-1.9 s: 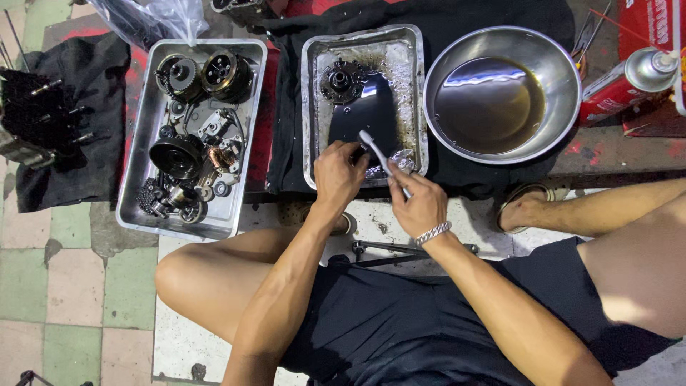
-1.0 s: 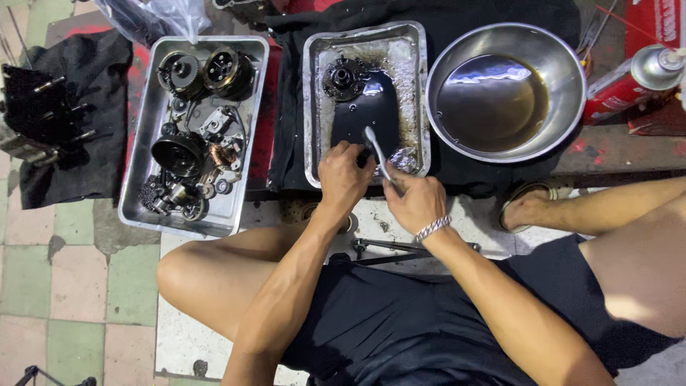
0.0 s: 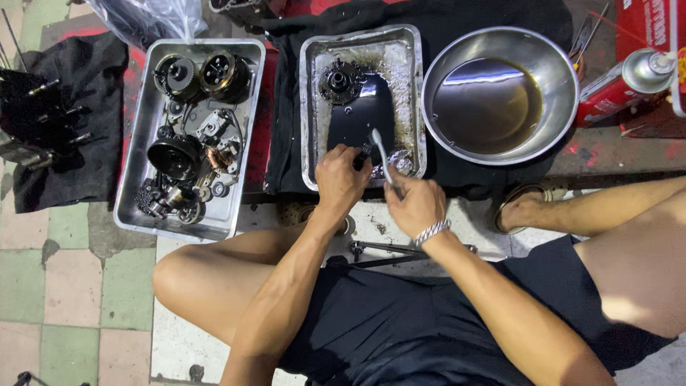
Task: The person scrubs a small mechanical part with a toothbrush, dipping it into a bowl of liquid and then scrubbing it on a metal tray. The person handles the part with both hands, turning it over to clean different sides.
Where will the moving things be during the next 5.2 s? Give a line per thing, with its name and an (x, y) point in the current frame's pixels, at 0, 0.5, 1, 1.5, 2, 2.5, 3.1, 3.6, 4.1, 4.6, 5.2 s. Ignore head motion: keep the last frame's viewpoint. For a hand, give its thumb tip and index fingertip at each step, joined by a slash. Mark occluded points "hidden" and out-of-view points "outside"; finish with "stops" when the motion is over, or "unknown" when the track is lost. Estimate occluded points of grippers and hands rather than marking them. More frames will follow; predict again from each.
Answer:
pale grey toothbrush: (385, 162) (386, 160) (384, 167) (386, 159) (377, 171) (373, 174) (377, 172) (386, 159) (386, 162) (386, 167) (392, 150)
small curved metal part: (363, 155) (364, 154) (362, 153) (366, 152) (361, 157) (361, 158) (362, 160) (366, 151) (367, 154) (367, 153) (366, 139)
right hand: (388, 185)/(389, 169) (388, 182)/(389, 173) (388, 191)/(389, 171) (389, 182)/(392, 167) (381, 194)/(381, 177) (379, 196)/(379, 180) (381, 198)/(383, 177) (386, 182)/(390, 168) (386, 184)/(386, 175) (388, 193)/(392, 178) (395, 175)/(399, 157)

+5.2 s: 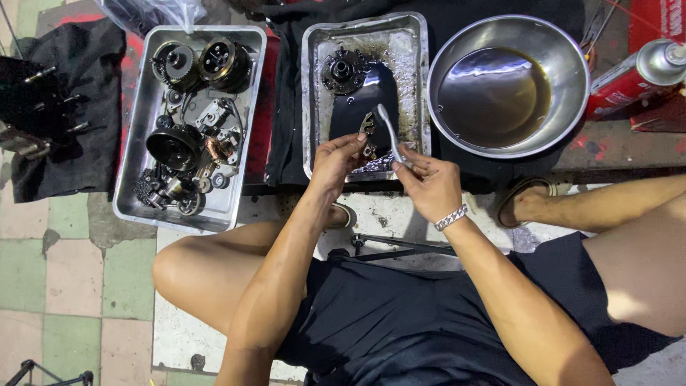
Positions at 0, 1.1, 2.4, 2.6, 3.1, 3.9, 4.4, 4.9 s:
pale grey toothbrush: (393, 139) (392, 148) (391, 147) (388, 146) (389, 149) stops
small curved metal part: (367, 129) (348, 140) (353, 144) (354, 145) (357, 148) (357, 152) (354, 148) (354, 148)
left hand: (362, 137)/(366, 138) (343, 130)/(347, 132) (350, 131)/(351, 138) (351, 134)/(355, 140) (354, 137)/(357, 142) (359, 138)/(365, 142) (353, 135)/(357, 139) (351, 134)/(353, 141)

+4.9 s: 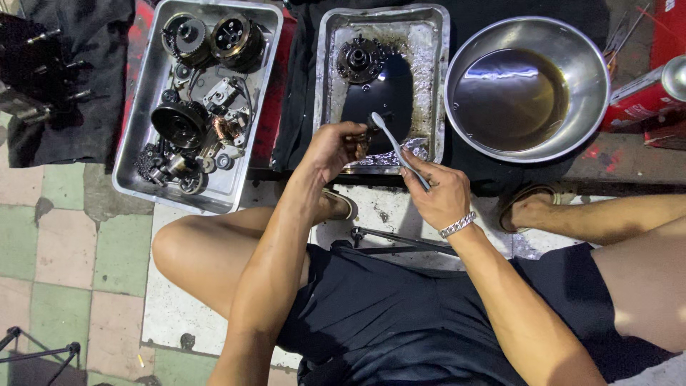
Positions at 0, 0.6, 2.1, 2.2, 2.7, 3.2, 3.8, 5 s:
pale grey toothbrush: (397, 147) (409, 134) (402, 141) (405, 142) (397, 145) (401, 142) (414, 135) (493, 113)
small curved metal part: (362, 139) (380, 133) (372, 126) (371, 122) (375, 132) (374, 132) (378, 130) (389, 123)
left hand: (361, 126)/(362, 132) (369, 136)/(378, 133) (366, 130)/(369, 126) (366, 131)/(367, 125) (369, 135)/(372, 127) (369, 138)/(371, 129) (371, 142)/(370, 127) (383, 133)/(380, 126)
right hand: (402, 171)/(403, 150) (412, 161)/(416, 142) (406, 165)/(413, 145) (409, 165)/(416, 146) (403, 170)/(405, 154) (408, 167)/(410, 150) (419, 155)/(423, 136) (498, 129)/(504, 116)

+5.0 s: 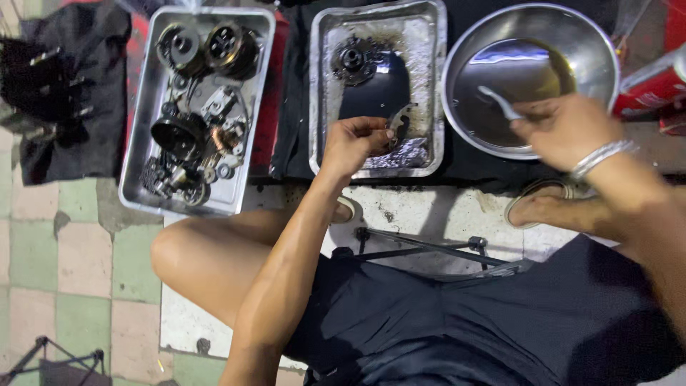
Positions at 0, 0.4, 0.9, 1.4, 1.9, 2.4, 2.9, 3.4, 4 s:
pale grey toothbrush: (508, 109) (527, 116) (530, 115) (527, 113) (528, 112) (529, 113) (527, 122) (509, 140) (519, 143)
small curved metal part: (398, 123) (449, 117) (463, 117) (464, 122) (474, 123) (480, 120) (471, 113) (462, 116) (461, 123)
left hand: (391, 134)/(388, 126) (449, 124)/(444, 114) (458, 127)/(453, 114) (457, 128)/(455, 124) (469, 139)/(462, 126) (469, 137)/(468, 125) (462, 130)/(456, 116) (457, 128)/(449, 114) (460, 137)/(451, 126)
right hand: (513, 127)/(519, 112) (529, 130)/(542, 118) (537, 133)/(534, 119) (533, 131)/(531, 118) (531, 127)/(532, 114) (535, 129)/(532, 115) (530, 136)/(528, 121) (516, 156)/(511, 142) (526, 168)/(522, 142)

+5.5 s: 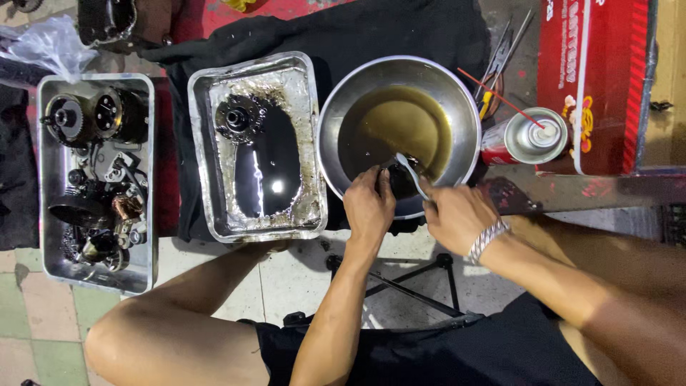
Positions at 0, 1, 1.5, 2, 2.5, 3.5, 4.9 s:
left hand: (385, 171)/(380, 167) (387, 171)/(381, 169) (385, 169)/(383, 173) (387, 180)/(379, 158) (397, 183)/(387, 166) stops
right hand: (430, 206)/(421, 178) (427, 200)/(419, 175) (421, 212)/(419, 185) (433, 210)/(429, 182) (429, 214)/(422, 185) (422, 222)/(412, 191) (439, 202)/(432, 173)

